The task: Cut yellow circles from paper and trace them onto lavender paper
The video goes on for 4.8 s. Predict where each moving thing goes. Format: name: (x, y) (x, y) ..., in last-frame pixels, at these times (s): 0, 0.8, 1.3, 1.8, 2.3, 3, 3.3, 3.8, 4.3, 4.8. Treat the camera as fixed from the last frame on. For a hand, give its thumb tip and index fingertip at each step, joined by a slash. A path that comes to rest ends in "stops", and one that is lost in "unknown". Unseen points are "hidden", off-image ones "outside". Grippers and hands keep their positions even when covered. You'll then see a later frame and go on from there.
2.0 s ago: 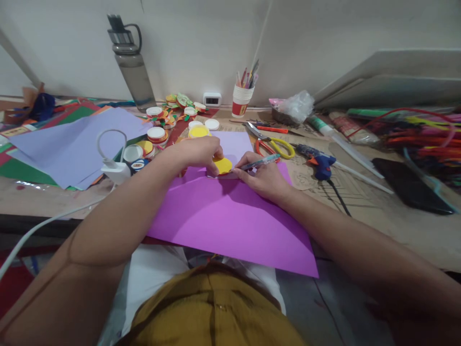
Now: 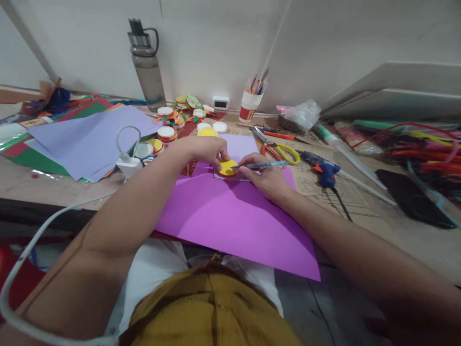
teal pen: (260, 165) (262, 169) (239, 177) (245, 180) (253, 179) (266, 167) (260, 171) (255, 171) (255, 169) (257, 168)
left hand: (218, 169)/(228, 165) (218, 171)/(227, 166) (219, 172)/(226, 166) (218, 172)/(228, 165) (218, 172)/(229, 164) (219, 172)/(227, 164) (218, 171)/(228, 165) (217, 171)/(227, 166) (218, 164)/(225, 166) (230, 171)/(228, 170)
right hand: (240, 168)/(239, 167) (237, 172)/(236, 170) (225, 178)/(224, 178) (230, 180)/(230, 181) (234, 179)/(235, 181) (244, 167)/(245, 169) (241, 168)/(238, 167) stops

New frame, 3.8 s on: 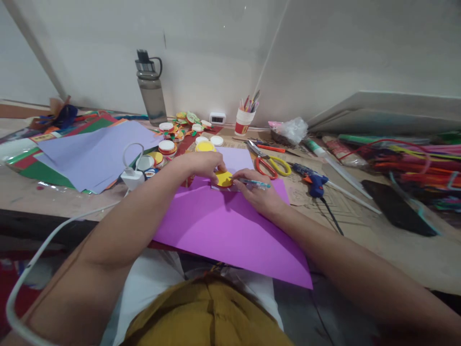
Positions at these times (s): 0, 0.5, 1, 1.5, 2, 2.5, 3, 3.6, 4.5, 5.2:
teal pen: (250, 183) (250, 180) (252, 180) (257, 147) (238, 150) (237, 150) (247, 156) (245, 153) (216, 154) (210, 153)
left hand: (215, 182)/(225, 178) (216, 176)/(223, 177) (227, 183)/(226, 181) (227, 181)/(225, 184) (226, 183)/(226, 185) (226, 182)/(225, 186) (226, 182)/(226, 184) (230, 186)/(228, 184) (236, 210)/(225, 191) (235, 209)/(224, 192)
right hand: (236, 181)/(232, 181) (238, 180)/(233, 179) (237, 178)/(233, 178) (242, 153)/(241, 160) (228, 157)/(229, 162) (228, 160)/(230, 166) (235, 163)/(236, 169) (234, 161)/(236, 167) (213, 162)/(217, 168) (207, 164)/(213, 169)

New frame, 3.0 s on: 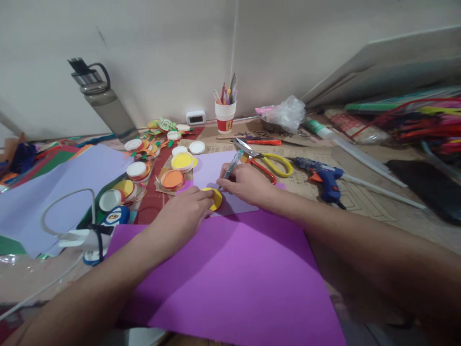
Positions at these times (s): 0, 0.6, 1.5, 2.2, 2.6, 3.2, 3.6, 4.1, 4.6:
teal pen: (232, 167) (229, 165) (195, 171) (186, 174) (185, 180) (195, 169) (207, 162) (242, 171) (244, 176)
left hand: (212, 209)/(215, 207) (216, 215)/(216, 208) (230, 242)/(215, 216) (229, 242)/(214, 218) (230, 243)/(214, 221) (230, 245)/(215, 213) (229, 243)/(215, 213) (217, 213)/(209, 209) (210, 208)/(212, 202)
right hand: (219, 180)/(223, 186) (218, 177)/(221, 184) (193, 182)/(199, 188) (185, 189)/(194, 194) (187, 193)/(194, 196) (192, 182)/(201, 188) (202, 176)/(208, 184) (222, 177)/(225, 179) (227, 180)/(228, 182)

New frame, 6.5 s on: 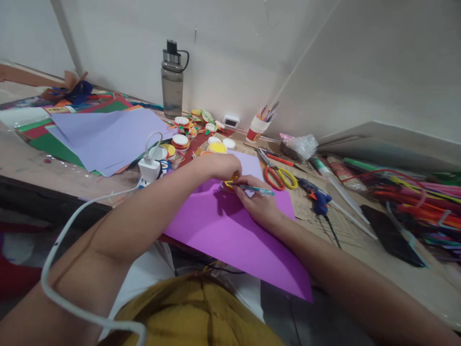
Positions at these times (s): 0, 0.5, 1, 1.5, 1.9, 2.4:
teal pen: (254, 189) (266, 186) (263, 196) (263, 188) (264, 187) (272, 186)
left hand: (228, 178)/(234, 183) (229, 181)/(237, 182) (227, 187)/(234, 181) (240, 184)/(234, 178) (232, 174)/(236, 176) (234, 179)/(237, 177)
right hand: (236, 186)/(234, 185) (250, 181)/(247, 178) (251, 196)/(245, 192) (263, 185)/(248, 182) (259, 184)/(249, 173) (255, 178)/(255, 177)

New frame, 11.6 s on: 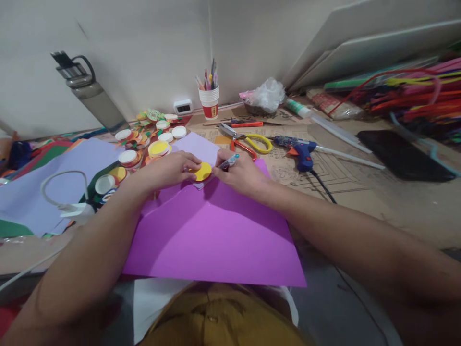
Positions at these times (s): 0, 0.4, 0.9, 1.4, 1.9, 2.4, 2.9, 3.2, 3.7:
teal pen: (227, 163) (232, 156) (237, 151) (234, 152) (230, 153) (234, 141) (234, 141) (235, 143) (235, 154)
yellow layered paper circle: (202, 172) (200, 171) (194, 146) (195, 154) (200, 155) (204, 162) (212, 169) stops
small lavender paper: (200, 154) (200, 154) (200, 154) (200, 154) (203, 165) (197, 165) stops
left hand: (196, 175)/(199, 177) (203, 184)/(201, 169) (196, 156)/(192, 144) (203, 160)/(195, 146) (206, 165)/(204, 146) (209, 173)/(207, 157) (216, 182)/(219, 162) (217, 177)/(218, 158) (209, 166)/(208, 158)
right hand: (215, 168)/(219, 170) (221, 157)/(223, 161) (222, 154)/(223, 156) (222, 148)/(216, 149) (225, 155)/(221, 151) (225, 151)/(225, 159) (225, 146)/(224, 152) (225, 147)/(223, 153) (222, 155)/(217, 156)

